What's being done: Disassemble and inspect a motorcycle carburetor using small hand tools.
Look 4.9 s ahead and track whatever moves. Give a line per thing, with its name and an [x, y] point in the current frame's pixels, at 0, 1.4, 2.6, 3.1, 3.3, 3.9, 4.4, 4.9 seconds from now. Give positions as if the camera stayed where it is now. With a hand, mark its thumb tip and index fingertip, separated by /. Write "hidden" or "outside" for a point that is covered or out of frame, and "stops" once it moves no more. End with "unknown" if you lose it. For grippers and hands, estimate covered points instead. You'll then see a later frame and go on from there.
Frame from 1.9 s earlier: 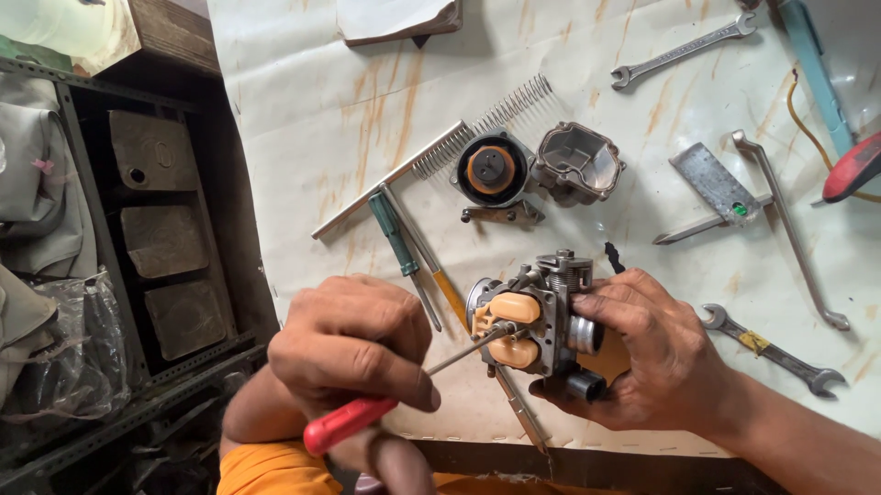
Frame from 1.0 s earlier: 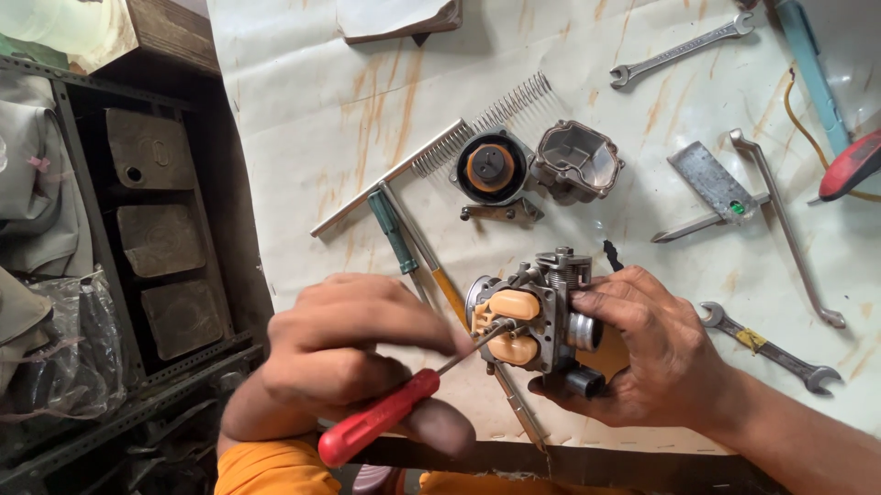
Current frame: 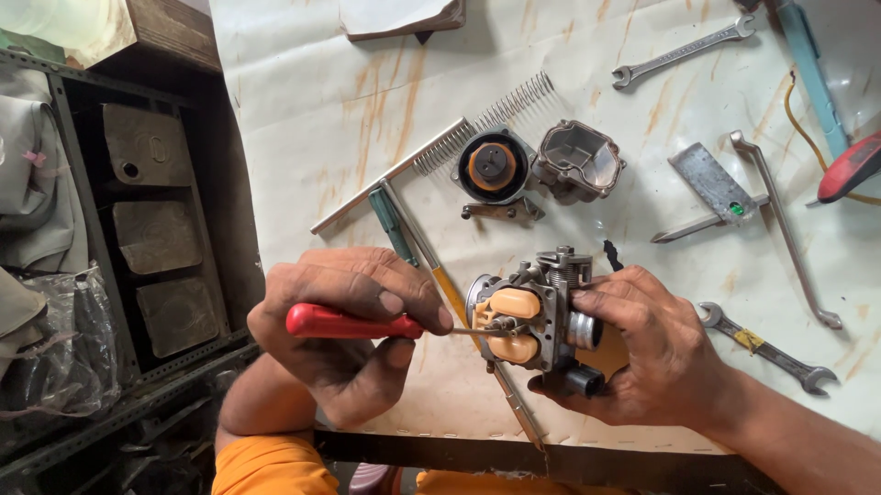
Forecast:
red-handled screwdriver: [385, 326] [410, 358] [419, 343] [432, 376] [434, 382] [345, 311] [488, 347] [452, 358]
left hand: [409, 319]/[380, 292] [442, 353]/[439, 320] [478, 364]/[425, 304] [488, 402]/[488, 334] [493, 400]/[488, 338] [459, 342]/[428, 307] [492, 353]/[494, 319] [490, 349]/[480, 326]

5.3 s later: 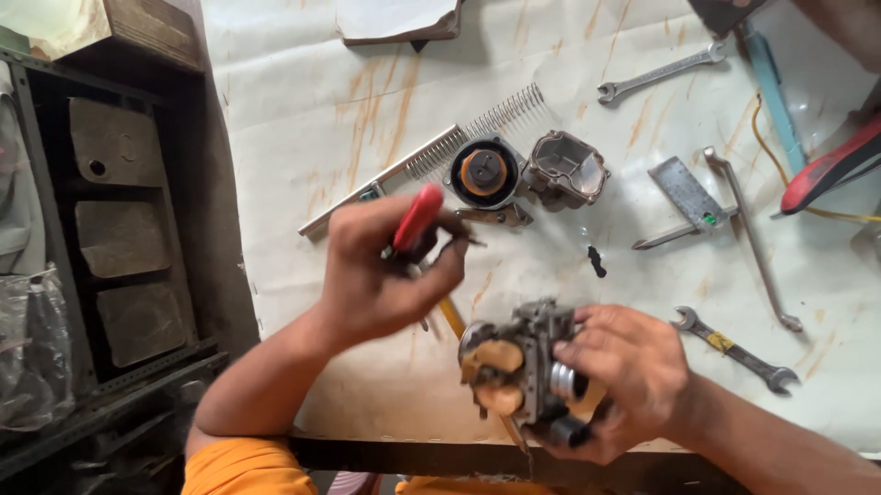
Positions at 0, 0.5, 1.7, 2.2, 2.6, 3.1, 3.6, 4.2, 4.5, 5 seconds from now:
carburetor body with orange floats: [520, 368] [519, 376] [521, 321] [522, 321] [522, 318] [529, 314] stops
red-handled screwdriver: [416, 224] [473, 226] [385, 374] [421, 356] [440, 374] [472, 386] [471, 410] [450, 404] [438, 382] [461, 382]
small brass jet: [474, 241] hidden [494, 235] stops
left hand: [458, 247]/[452, 238] [470, 248]/[479, 222] [407, 383]/[359, 322] [444, 362]/[392, 311] [470, 378]/[410, 339] [497, 387]/[513, 363] [519, 406]/[508, 388] [489, 385]/[514, 362] [477, 372]/[497, 343] [505, 364]/[446, 388]
right hand: [532, 415]/[566, 344] [524, 421]/[556, 352] [528, 378]/[567, 296] [530, 377]/[570, 297] stops

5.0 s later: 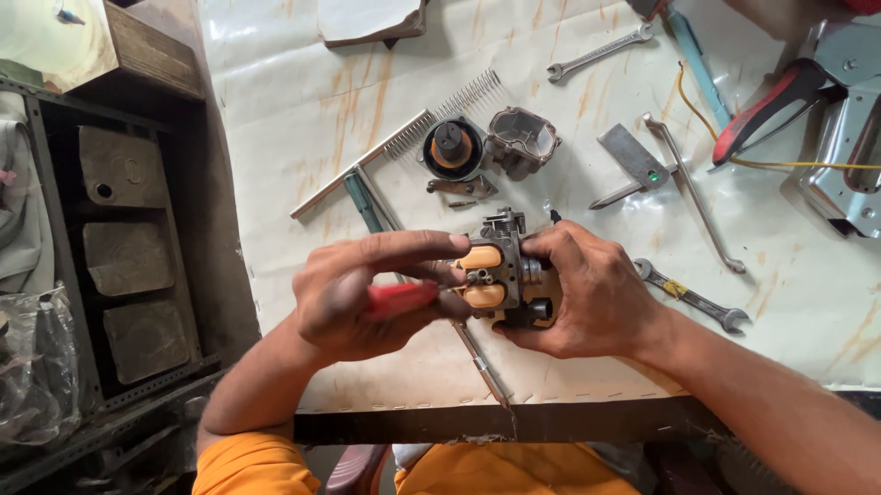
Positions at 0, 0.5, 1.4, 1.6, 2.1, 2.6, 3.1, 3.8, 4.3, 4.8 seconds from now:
carburetor body with orange floats: [493, 272] [494, 286] [520, 261] [523, 259] [525, 257] [525, 259] [513, 279] [511, 293] [504, 298] [504, 301]
red-handled screwdriver: [413, 296] [390, 278] [362, 195] [360, 204] [356, 220] [359, 217] [360, 239] [344, 250] [343, 250] [338, 258]
left hand: [459, 297]/[388, 273] [346, 271]/[356, 238] [324, 204]/[304, 143] [318, 205]/[299, 150] [326, 243]/[278, 166] [324, 229]/[294, 170] [333, 241]/[291, 189] [337, 256]/[273, 199] [306, 247]/[292, 207] [322, 260]/[289, 210]
right hand: [501, 330]/[529, 249] [506, 340]/[534, 264] [517, 320]/[562, 232] [520, 322]/[562, 232] [521, 320]/[568, 232] [520, 322]/[567, 234] [513, 340]/[548, 255] [511, 353]/[541, 270] stops

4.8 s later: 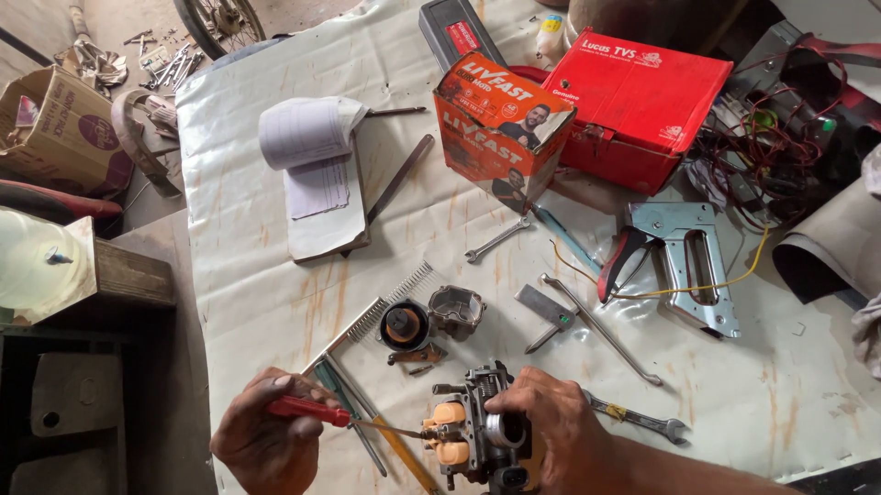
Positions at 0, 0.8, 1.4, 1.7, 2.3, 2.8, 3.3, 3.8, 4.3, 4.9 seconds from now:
carburetor body with orange floats: [475, 432] [474, 431] [475, 429] [475, 429] [477, 423] [480, 407] [477, 414] [482, 413] [484, 409] [484, 406]
red-handled screwdriver: [328, 414] [326, 421] [329, 411] [331, 411] [328, 410] [337, 390] [334, 403] stops
left hand: [314, 417]/[287, 377] [290, 420]/[277, 392] [296, 420]/[279, 380] [295, 416]/[276, 381] [314, 418]/[276, 379] [316, 397]/[293, 357] [308, 414]/[288, 373] [301, 410]/[297, 378] [286, 416]/[287, 374] [306, 408]/[300, 382]
right hand: [491, 485]/[497, 403] [490, 481]/[496, 403] [491, 480]/[498, 401] [491, 478]/[498, 399] [490, 481]/[498, 395] [490, 470]/[501, 380] [489, 478]/[498, 387] [505, 459]/[506, 383] [502, 437]/[505, 385] [507, 419]/[508, 382]

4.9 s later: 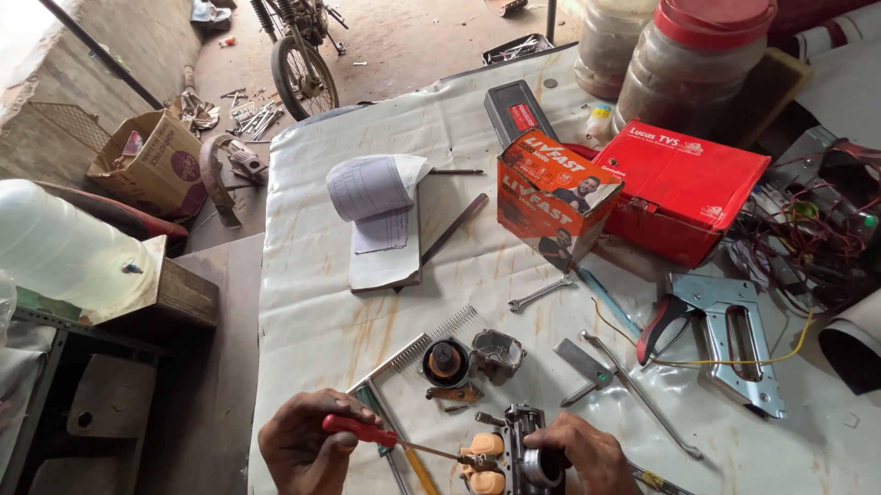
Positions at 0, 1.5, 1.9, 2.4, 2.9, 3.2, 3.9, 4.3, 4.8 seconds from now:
left hand: [351, 428]/[347, 403] [358, 432]/[342, 400] [361, 434]/[333, 388] [361, 434]/[349, 396] [378, 448]/[338, 397] [364, 435]/[341, 390] [354, 441]/[334, 386] [381, 444]/[354, 409] [372, 467]/[388, 433]
right hand: [536, 473]/[538, 436] [533, 468]/[536, 438] [535, 469]/[535, 435] [535, 470]/[536, 435] [532, 471]/[537, 435] [532, 469]/[537, 434] [534, 475]/[537, 436] outside/[536, 441] outside/[536, 432]

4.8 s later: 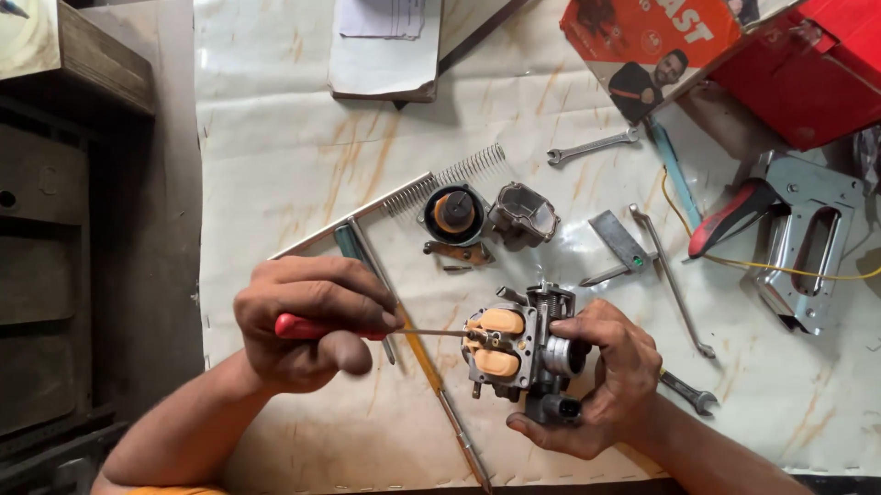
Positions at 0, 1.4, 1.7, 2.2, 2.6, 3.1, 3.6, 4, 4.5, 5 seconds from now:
carburetor body with orange floats: [523, 346] [521, 346] [520, 347] [521, 345] [506, 350] [509, 376] [502, 375] [498, 390] stops
red-handled screwdriver: [351, 329] [394, 273] [430, 283] [387, 250] [389, 256] [388, 279] [387, 311] [380, 326] hidden hidden
slim brass jet tube: hidden [444, 278] [458, 277] [437, 260] stops
left hand: [367, 363]/[383, 312] [430, 265]/[421, 256] [440, 290]/[431, 283] [392, 269]/[418, 260] [365, 250]/[402, 205] [370, 268]/[392, 212] [404, 316]/[415, 263] [397, 342]/[392, 272] [404, 346]/[399, 301] [407, 359]/[396, 341]
right hand: [515, 411]/[563, 326] [516, 414]/[567, 328] [518, 414]/[566, 329] [539, 414]/[566, 315] [542, 407]/[532, 310] [544, 416]/[527, 331] [546, 420]/[528, 332] [550, 436]/[525, 342] [550, 437]/[524, 345] [545, 441]/[525, 345]

